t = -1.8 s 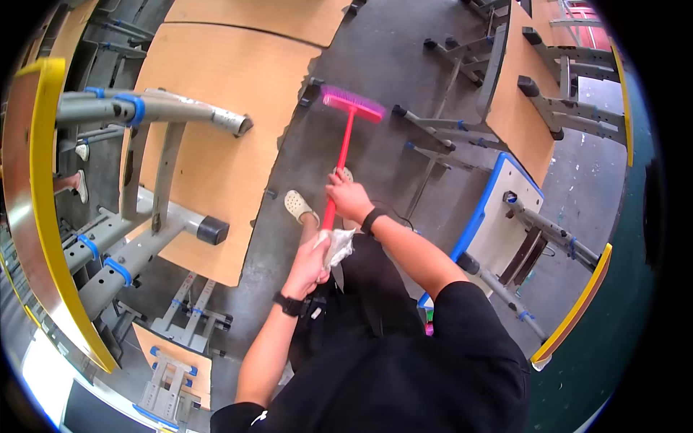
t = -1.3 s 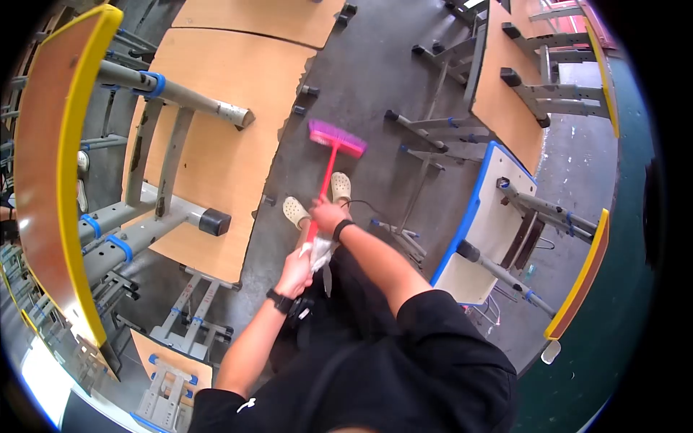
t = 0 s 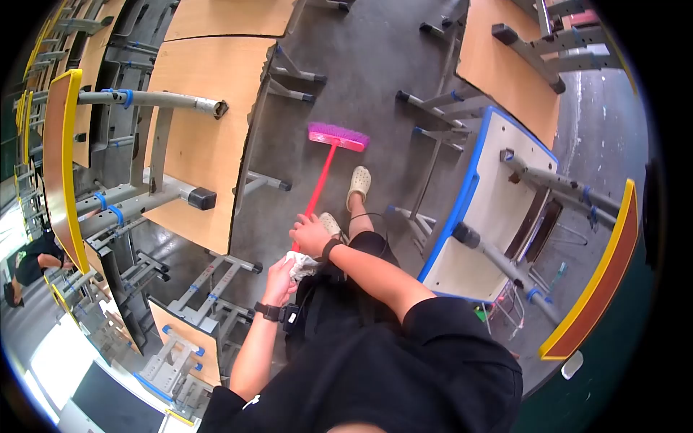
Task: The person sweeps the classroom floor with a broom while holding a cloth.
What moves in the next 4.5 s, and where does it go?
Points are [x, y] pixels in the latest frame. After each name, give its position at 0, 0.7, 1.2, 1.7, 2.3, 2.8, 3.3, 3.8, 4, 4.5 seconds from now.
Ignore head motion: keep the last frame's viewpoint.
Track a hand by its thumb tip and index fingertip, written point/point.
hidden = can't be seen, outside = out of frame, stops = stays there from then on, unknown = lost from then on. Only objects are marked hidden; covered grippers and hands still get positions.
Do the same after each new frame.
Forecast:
red broom with pink-purple bristles: [324, 176] [329, 235] [358, 272] [415, 299] [434, 320] [364, 294] [380, 284] [435, 303] [447, 309] [492, 294]
white cloth: [301, 265] [330, 304] [344, 327] [404, 343] [415, 354] [299, 327] [309, 299] [384, 318] [403, 330] [459, 328]
left hand: [291, 258]/[300, 256] [322, 299]/[330, 299] [338, 324]/[347, 326] [404, 339]/[409, 344] [417, 346]/[418, 351] [304, 327]/[301, 320] [310, 303]/[310, 295] [386, 319]/[379, 316] [404, 334]/[401, 327] [461, 326]/[458, 326]
right hand: [299, 241]/[296, 236] [324, 278]/[323, 276] [333, 309]/[333, 304] [385, 325]/[382, 320] [398, 321]/[398, 318] [297, 303]/[300, 296] [321, 296]/[322, 294] [394, 308]/[394, 305] [411, 315]/[412, 310] [460, 305]/[461, 302]

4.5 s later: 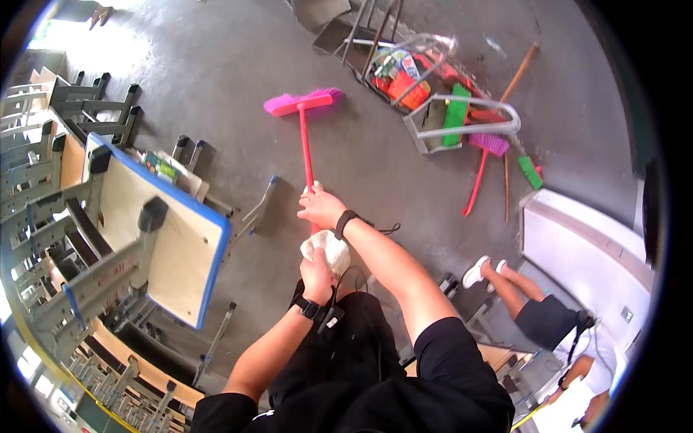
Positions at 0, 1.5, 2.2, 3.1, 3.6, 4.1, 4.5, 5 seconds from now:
red broom with pink-purple bristles: [306, 149] outside [165, 23] [271, 419] outside outside [216, 426] [198, 415]
white cloth: [328, 250] outside [229, 22] outside outside outside outside [199, 421]
left hand: [318, 249]/[326, 249] outside [230, 27]/[237, 35] outside outside outside outside [204, 424]/[200, 422]
right hand: [311, 219]/[307, 217] outside [227, 33]/[194, 57] [330, 400]/[328, 402] outside [239, 431]/[245, 431] [226, 417]/[230, 417] [206, 409]/[207, 409]

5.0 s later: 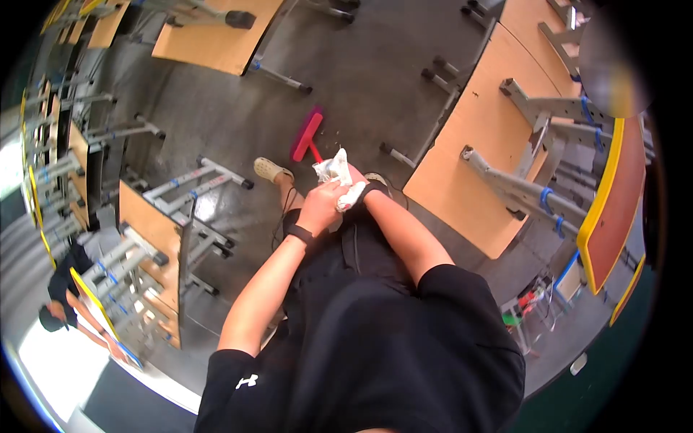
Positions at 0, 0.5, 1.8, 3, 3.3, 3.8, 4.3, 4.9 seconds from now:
red broom with pink-purple bristles: [314, 149] [287, 147] [269, 123] [424, 260] [460, 282] [511, 299] [544, 295] [577, 263]
white cloth: [338, 176] [289, 170] [188, 86] [379, 253] [432, 278] [490, 303] [527, 316] [564, 295]
left hand: [345, 201]/[348, 190] [286, 199]/[289, 191] [183, 96]/[183, 87] [386, 249]/[379, 255] [437, 274]/[433, 277] [493, 305]/[491, 298] [530, 313]/[526, 317] [566, 292]/[563, 293]
right hand: [329, 166]/[321, 166] [293, 178]/[298, 176] [203, 94]/[201, 94] [394, 235]/[396, 230] [443, 264]/[446, 258] [498, 293]/[501, 288] [529, 301]/[530, 297] [563, 279]/[563, 277]

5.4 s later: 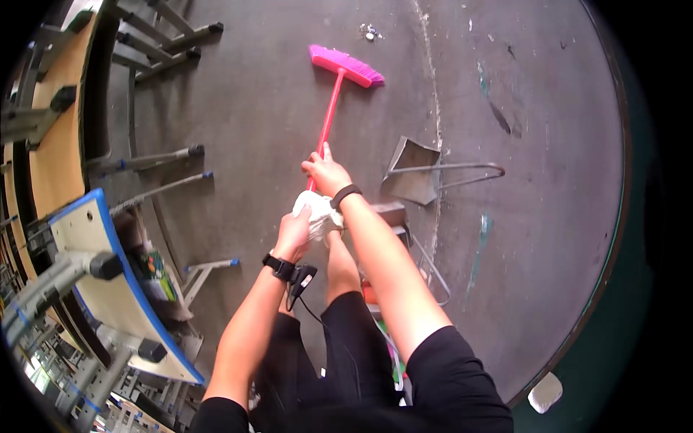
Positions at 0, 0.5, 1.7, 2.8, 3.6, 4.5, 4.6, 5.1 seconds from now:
red broom with pink-purple bristles: [329, 116] [329, 107] outside [125, 419] [73, 384] [33, 341] [31, 332] [15, 291]
white cloth: [318, 213] [321, 217] outside outside [80, 402] [38, 358] [35, 350] [15, 312]
left hand: [309, 202]/[317, 212] [311, 211]/[319, 218] outside outside [83, 405]/[79, 401] [39, 359]/[36, 356] [36, 351]/[33, 348] [16, 312]/[13, 308]
right hand: [313, 176]/[307, 170] [318, 174]/[314, 172] outside [144, 421]/[142, 415] [86, 388]/[86, 387] [43, 347]/[43, 346] [40, 339]/[39, 338] [23, 298]/[22, 293]

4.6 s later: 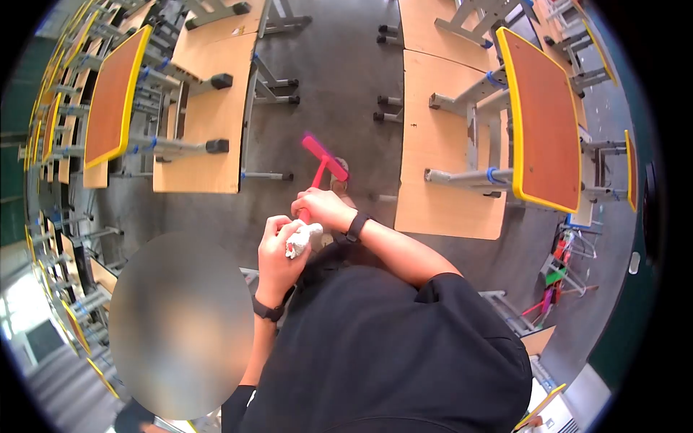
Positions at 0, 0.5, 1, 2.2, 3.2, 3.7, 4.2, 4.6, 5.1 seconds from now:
red broom with pink-purple bristles: [318, 176] [321, 67] [295, 24] [288, 36] [284, 30] [318, 8] [295, 7] [300, 13] [308, 13]
white cloth: [304, 238] [301, 87] [271, 20] [317, 39] [317, 32] outside [302, 8] [325, 20] [329, 17]
left hand: [306, 241]/[301, 226] [301, 91]/[300, 73] [282, 22]/[281, 16] [320, 41]/[318, 37] [320, 33]/[317, 30] outside [325, 10]/[323, 5] [349, 19]/[349, 20] [353, 14]/[352, 13]
right hand: [303, 220]/[302, 216] [301, 105]/[306, 95] [283, 58]/[283, 56] [284, 54]/[282, 51] [285, 48]/[284, 47] [320, 26]/[321, 23] [297, 20]/[298, 19] [318, 21]/[314, 24] [320, 20]/[319, 24]

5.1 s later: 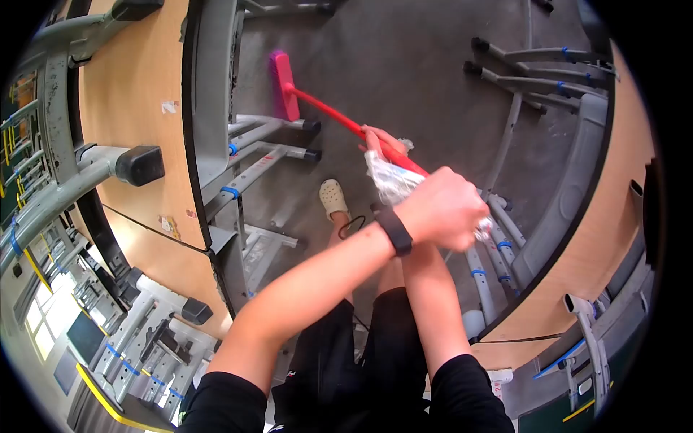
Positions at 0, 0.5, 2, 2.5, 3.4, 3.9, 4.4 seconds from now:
red broom with pink-purple bristles: [337, 116] [318, 117] [462, 271] [402, 295] [359, 365] [362, 372] [364, 390]
white cloth: [394, 182] [368, 209] [387, 327] [342, 353] [330, 398] [326, 409] [339, 413]
crumpled white paper scrap: [406, 144] [406, 144] [406, 144] [406, 144] [396, 312] [391, 339] [377, 345]
left hand: [460, 228]/[458, 221] [438, 270]/[438, 260] [389, 353]/[403, 355] [339, 369]/[352, 374] [333, 411]/[342, 412] [329, 409]/[332, 409] [339, 414]/[343, 411]
right hand: [370, 133]/[366, 132] [347, 140]/[346, 133] [436, 265]/[446, 260] [358, 295]/[374, 282] [342, 358]/[349, 351] [340, 352]/[337, 348] [341, 380]/[343, 379]

